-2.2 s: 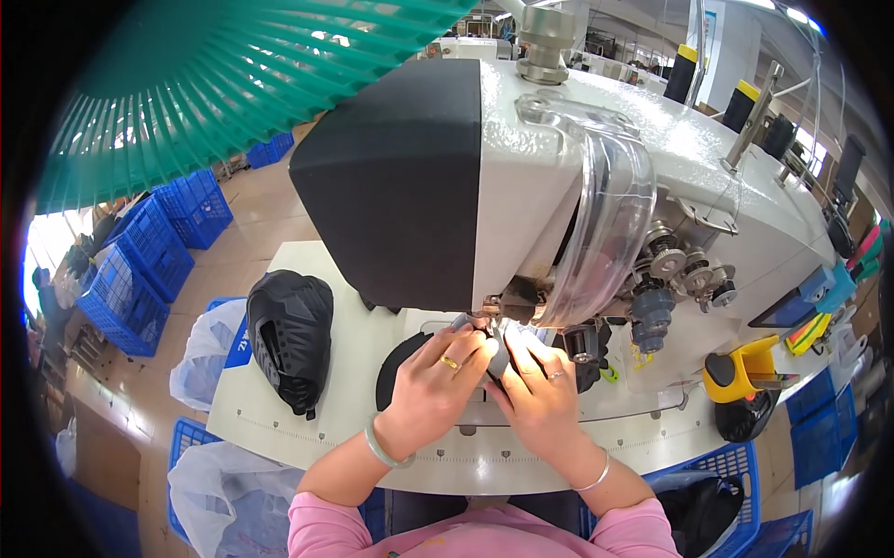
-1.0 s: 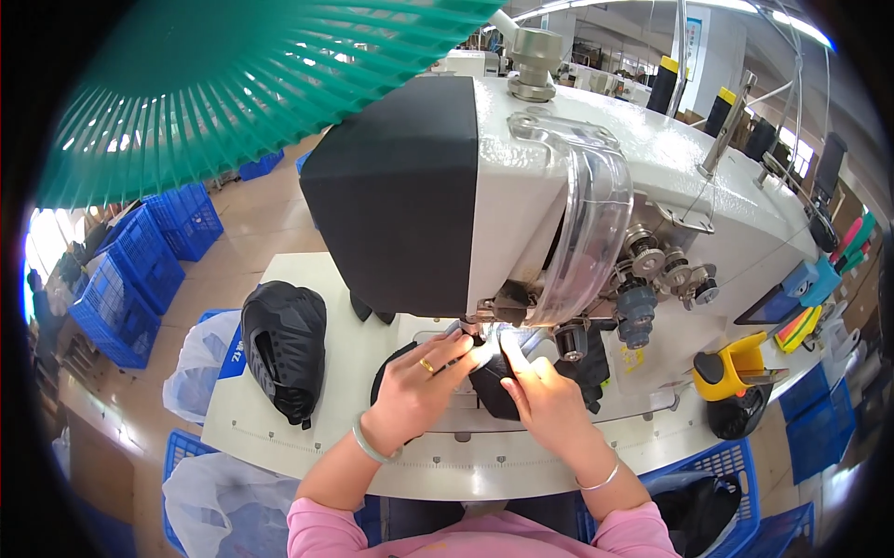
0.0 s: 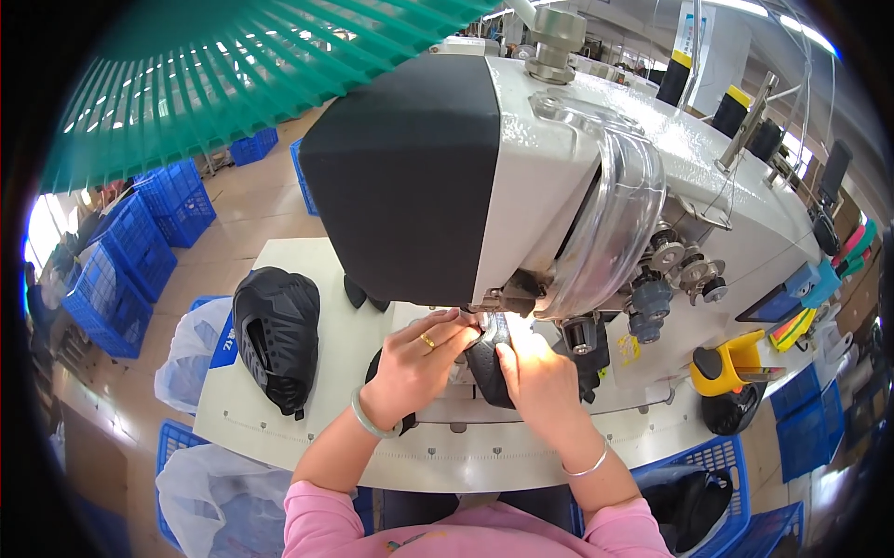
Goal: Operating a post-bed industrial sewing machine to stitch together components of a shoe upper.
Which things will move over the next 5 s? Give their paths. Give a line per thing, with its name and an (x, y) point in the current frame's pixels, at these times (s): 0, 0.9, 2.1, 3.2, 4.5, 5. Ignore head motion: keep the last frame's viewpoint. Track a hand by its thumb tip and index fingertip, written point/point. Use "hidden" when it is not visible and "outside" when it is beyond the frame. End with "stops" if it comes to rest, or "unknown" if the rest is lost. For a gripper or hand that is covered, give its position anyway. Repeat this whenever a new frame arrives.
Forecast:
black shoe upper: (514, 357) (518, 342) (498, 309) (475, 445) (339, 418) (289, 335)
left hand: (452, 344)/(470, 330) (450, 325)/(453, 318) (462, 277)/(464, 256) (485, 379)/(479, 408) (321, 383)/(303, 365) (255, 291)/(245, 273)
right hand: (499, 355)/(510, 324) (495, 348)/(508, 315) (535, 329)/(530, 300) (504, 379)/(498, 405) (449, 422)/(432, 395) (687, 417)/(681, 415)

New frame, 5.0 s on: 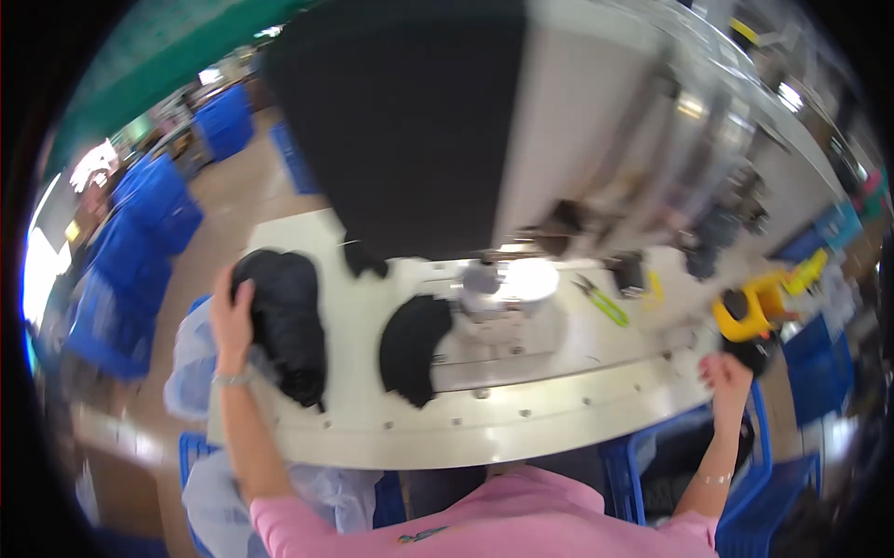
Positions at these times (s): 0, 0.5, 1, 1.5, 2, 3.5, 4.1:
black shoe upper: hidden hidden (697, 440) (531, 409) (517, 331) (525, 327) (521, 313)
curved black toe strip: hidden (411, 343) (422, 343) (386, 298) (453, 352) (457, 359) (463, 353)
left hand: (244, 281)/(231, 264) (349, 320)/(350, 285) (428, 343)/(427, 300) (399, 316)/(389, 269) (477, 349)/(489, 319) (479, 325)/(487, 304) (480, 323)/(489, 302)
right hand: (710, 361)/(703, 359) (758, 354)/(769, 341) (736, 414)/(736, 402) (568, 399)/(549, 380) (552, 344)/(525, 329) (563, 332)/(529, 310) (560, 322)/(532, 300)

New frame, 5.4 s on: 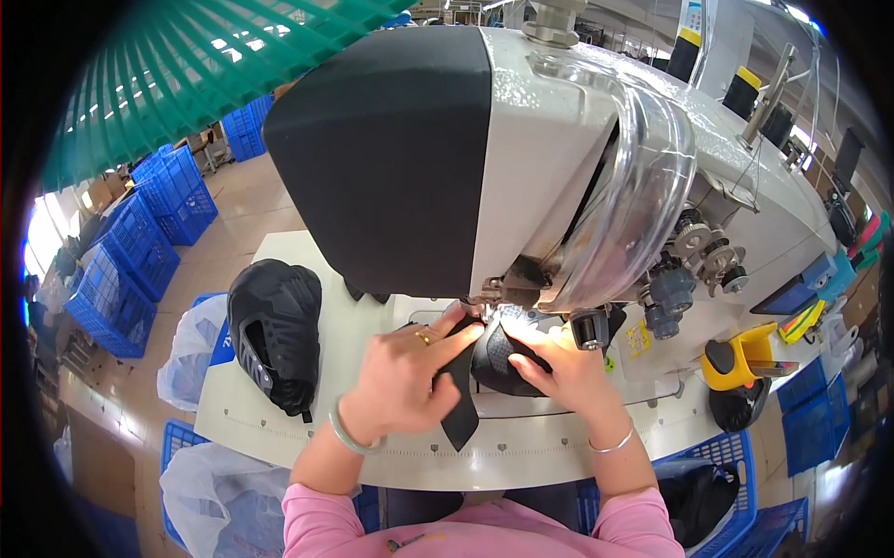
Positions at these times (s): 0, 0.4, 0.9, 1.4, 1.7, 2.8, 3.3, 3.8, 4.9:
black shoe upper: (510, 357) (520, 355) (526, 341) (515, 355) (516, 338) (513, 350) (520, 336) stops
curved black toe strip: (457, 388) (480, 388) (500, 379) (501, 339) (512, 377) (501, 335) (512, 367) (512, 368) (503, 364)
left hand: (444, 356)/(466, 329) (435, 374)/(477, 348) (449, 378)/(488, 347) (465, 347)/(474, 331) (464, 361)/(480, 342) (466, 348)/(478, 328) (464, 370)/(480, 341) stops
right hand: (512, 363)/(511, 331) (523, 352)/(523, 331) (515, 361)/(522, 321) (527, 365)/(503, 359) (521, 394)/(505, 370) (517, 357)/(502, 346) (516, 382)/(507, 342) (520, 378)/(506, 347) (515, 374)/(499, 349)

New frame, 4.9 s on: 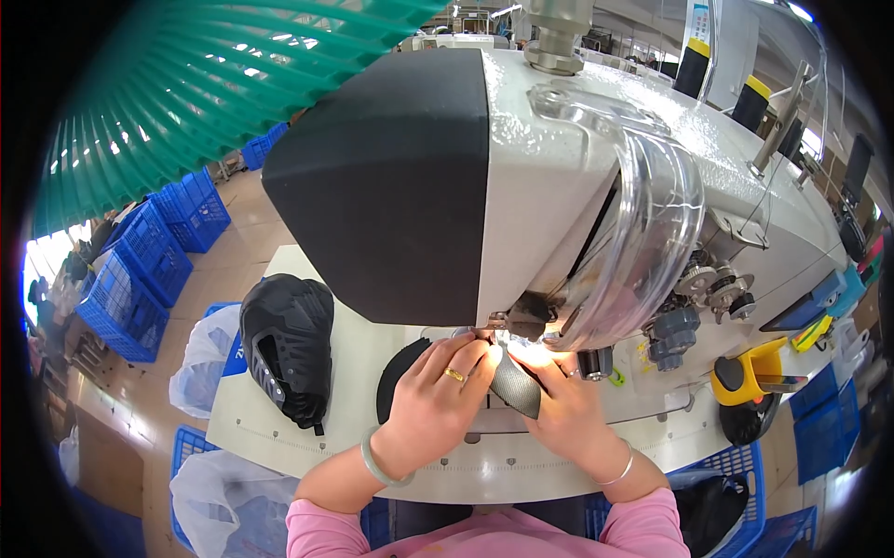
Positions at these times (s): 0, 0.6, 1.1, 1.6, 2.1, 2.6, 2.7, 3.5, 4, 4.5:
black shoe upper: (522, 353) (530, 364) (523, 361) (520, 365) (527, 368) (531, 370) (530, 369) (525, 368) (533, 369) (537, 364)
curved black toe strip: (511, 381) (514, 382) (510, 380) (501, 345) (510, 378) (511, 373) (512, 372) (502, 344) (504, 374) (503, 371)
left hand: (472, 385)/(490, 357) (478, 384)/(495, 362) (475, 382)/(495, 359) (480, 355)/(486, 340) (475, 381)/(494, 362) (472, 378)/(492, 355) (472, 376)/(491, 355) (483, 354)/(488, 338) (466, 384)/(485, 360) (473, 376)/(490, 352)
right hand: (524, 389)/(507, 366) (519, 405)/(507, 375) (526, 392)/(509, 371) (497, 388)/(500, 361) (516, 404)/(498, 371) (520, 402)/(505, 374) (521, 403)/(504, 374) (496, 389)/(497, 356) (514, 405)/(512, 388) (520, 394)/(513, 379)

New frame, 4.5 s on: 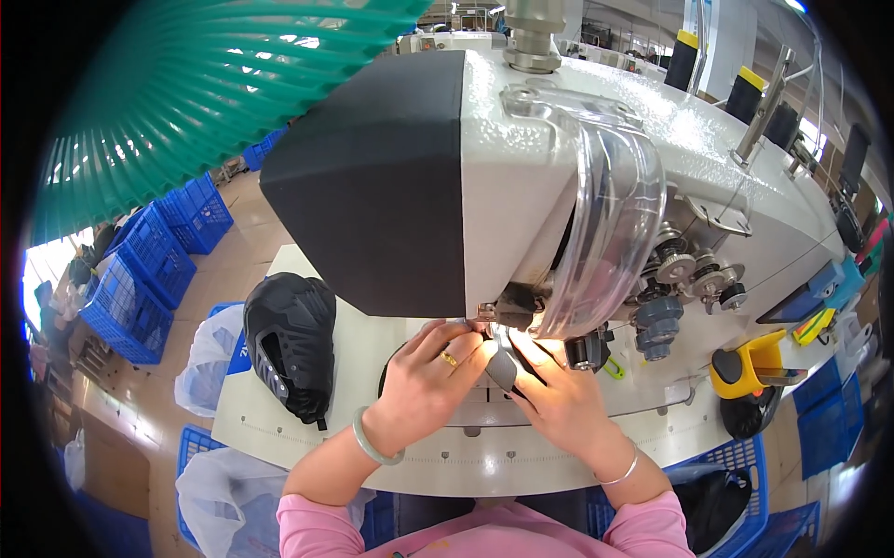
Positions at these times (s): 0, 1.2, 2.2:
right hand: (518, 389)/(510, 373) (507, 393)/(509, 363) (512, 378)/(522, 332)

